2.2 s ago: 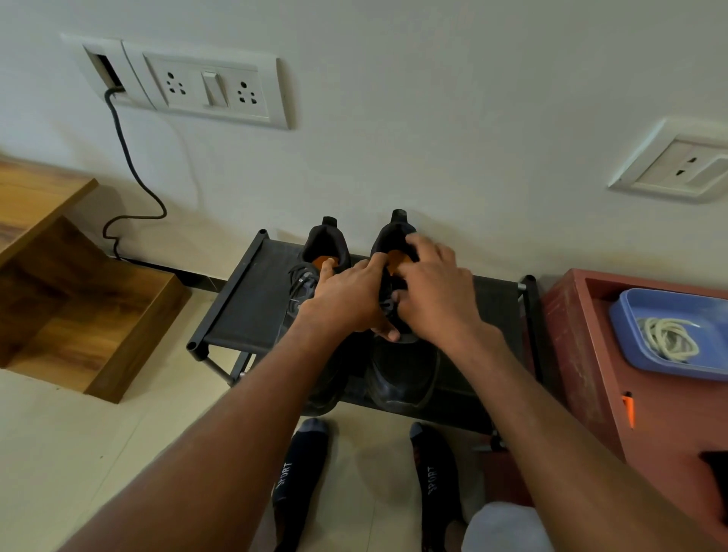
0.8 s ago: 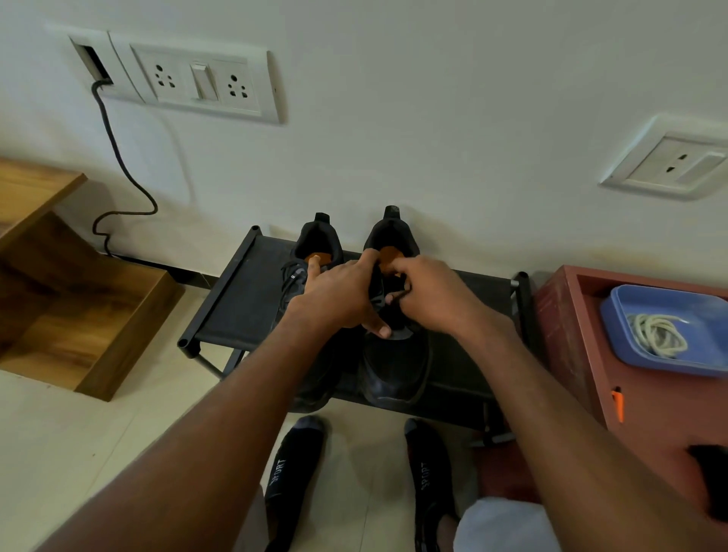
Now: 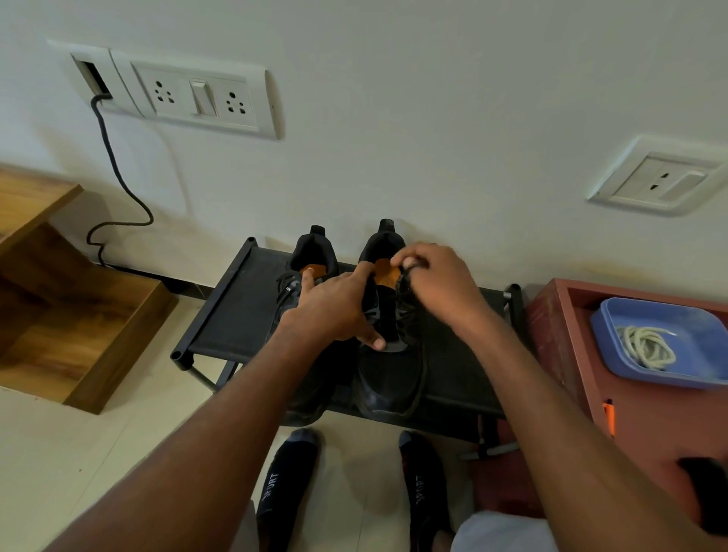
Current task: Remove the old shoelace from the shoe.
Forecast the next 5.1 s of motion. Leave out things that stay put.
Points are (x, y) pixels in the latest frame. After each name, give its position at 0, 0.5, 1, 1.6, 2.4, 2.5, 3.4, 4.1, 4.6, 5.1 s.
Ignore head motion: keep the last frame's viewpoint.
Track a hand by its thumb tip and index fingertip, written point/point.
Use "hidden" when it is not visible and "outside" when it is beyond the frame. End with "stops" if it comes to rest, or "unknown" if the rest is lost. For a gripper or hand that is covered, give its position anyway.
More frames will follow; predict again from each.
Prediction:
black shoelace: (412, 271) (408, 295) (401, 308) (457, 306) (457, 307) (456, 307) (375, 299) (375, 318) (374, 318) (365, 282)
left hand: (384, 344)/(373, 266) (384, 343)/(372, 269) (398, 321)/(392, 312) (392, 301)/(386, 306) (388, 305)/(386, 300) (394, 293)/(389, 299) (380, 286)/(369, 274) (380, 308)/(362, 295) (380, 302)/(355, 289) (374, 239)/(352, 253)
right hand: (403, 272)/(389, 269) (407, 287)/(399, 282) (427, 302)/(430, 261) (390, 371)/(392, 270) (394, 368)/(396, 264) (394, 368)/(395, 265) (393, 370)/(395, 267) (391, 369)/(392, 269) stops

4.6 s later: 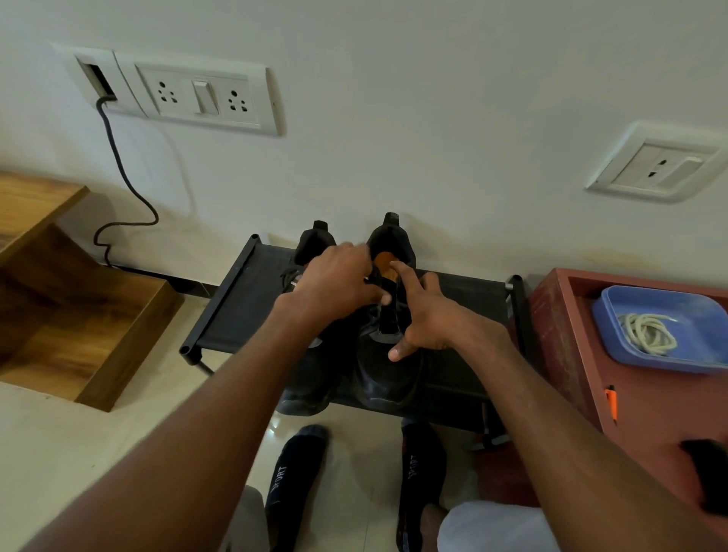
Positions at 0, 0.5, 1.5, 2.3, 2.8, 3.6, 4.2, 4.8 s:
black shoelace: (378, 310) (368, 274) (384, 307) (395, 279) (385, 305) (390, 274) (396, 274) (386, 300)
left hand: (383, 294)/(358, 281) (376, 231)/(355, 245) (382, 333)/(382, 259) (383, 345)/(371, 250) (377, 340)/(372, 248) stops
right hand: (395, 359)/(393, 262) (394, 361)/(391, 263) (378, 307)/(374, 308) (406, 268)/(397, 262) (380, 308)/(381, 298) (402, 247)/(396, 254) (410, 257)/(404, 262) (380, 300)/(385, 302)

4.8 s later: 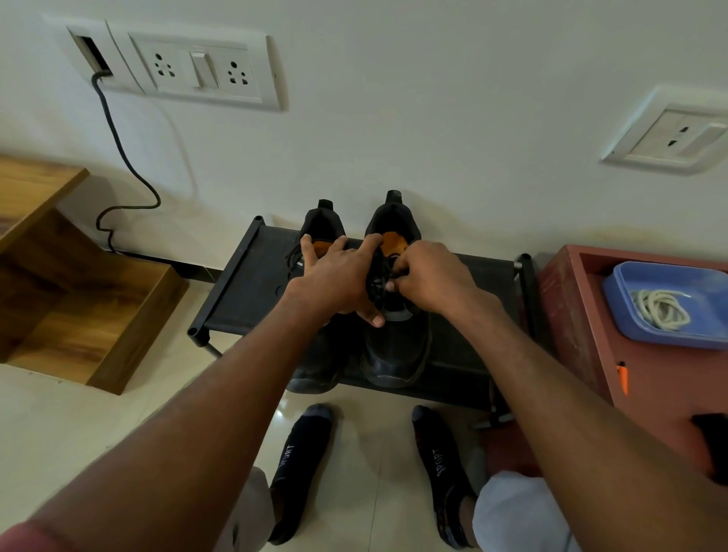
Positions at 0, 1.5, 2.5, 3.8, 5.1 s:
black shoelace: (394, 279) (401, 291) (402, 297) (391, 278) (392, 264)
left hand: (381, 319)/(376, 230) (407, 287)/(396, 285) (403, 290)/(395, 279) (399, 295)/(389, 278) (401, 273)/(386, 256)
right hand: (387, 279)/(393, 281) (399, 343)/(397, 240) (407, 354)/(413, 249) (403, 349)/(400, 246) (404, 350)/(400, 249)

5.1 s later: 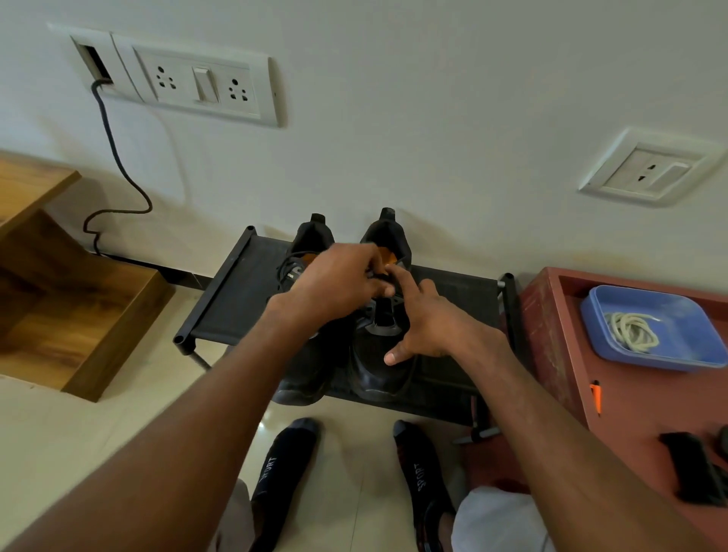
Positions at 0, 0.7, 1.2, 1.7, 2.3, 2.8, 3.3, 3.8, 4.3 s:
black shoelace: (381, 280) (358, 255) (372, 289) (359, 270) (384, 300) (399, 288) (407, 279) (406, 269) (400, 271)
left hand: (389, 289)/(376, 272) (362, 215)/(354, 227) (381, 274)/(362, 279) (347, 238)/(358, 247) (345, 292)/(336, 282) (377, 344)/(377, 258) (376, 339)/(368, 246) stops
right hand: (389, 364)/(389, 265) (389, 364)/(388, 264) (390, 363)/(390, 264) (390, 362)/(396, 259) (379, 307)/(380, 300) (401, 296)/(397, 294) (422, 273)/(418, 277) (431, 249)/(422, 249) (416, 247)/(412, 253)

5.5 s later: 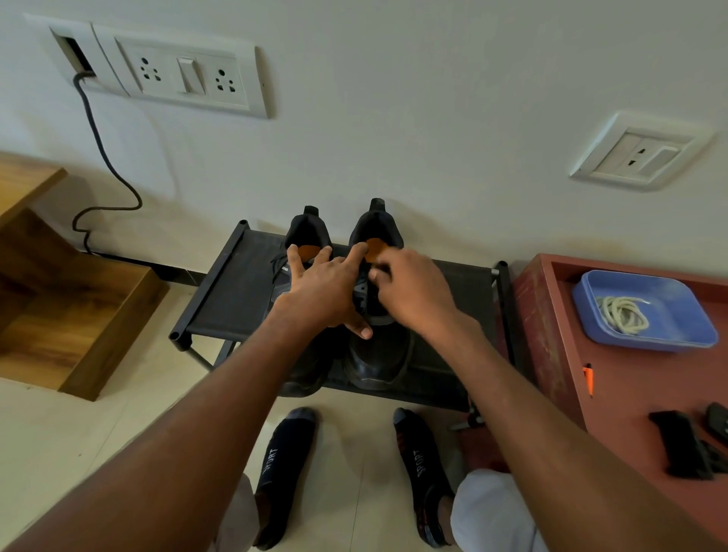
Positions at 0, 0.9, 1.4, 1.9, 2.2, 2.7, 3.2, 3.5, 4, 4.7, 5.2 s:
black shoelace: (373, 277) (371, 287) (394, 272) (417, 304) (399, 294) (449, 274) (426, 317) (437, 295) (425, 313) (401, 298) (429, 298)
left hand: (371, 331)/(362, 238) (369, 330)/(362, 239) (370, 329)/(355, 243) (378, 331)/(370, 236) (385, 341)/(371, 241) (384, 337)/(364, 234) (372, 336)/(360, 235) stops
right hand: (376, 277)/(379, 275) (370, 293)/(362, 283) (386, 288)/(390, 286) (407, 273)/(433, 258) (386, 309)/(404, 299) (475, 220)/(470, 211) (395, 286)/(408, 288) (420, 222)/(422, 229) (400, 283)/(407, 284) (388, 319)/(403, 301) (419, 277)/(419, 281)

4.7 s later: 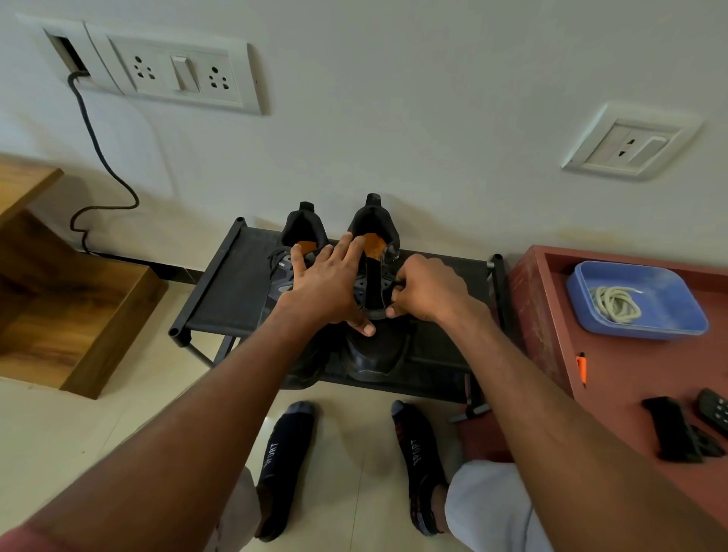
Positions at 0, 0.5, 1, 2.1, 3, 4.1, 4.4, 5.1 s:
black shoelace: (397, 291) (424, 291) (410, 320) (427, 291) (455, 292) (451, 303) (441, 304) (439, 297)
left hand: (370, 330)/(359, 233) (370, 329)/(360, 234) (371, 330)/(363, 234) (379, 323)/(365, 229) (420, 234)/(425, 246) (371, 231)/(376, 230) (332, 233)/(329, 227) (279, 260)/(284, 240)
right hand: (384, 312)/(399, 294) (414, 270)/(414, 274) (382, 304)/(397, 302) (409, 268)/(413, 275) (456, 253)/(439, 236) (454, 286)/(465, 280) (443, 262)/(441, 248) (297, 263)/(301, 253)

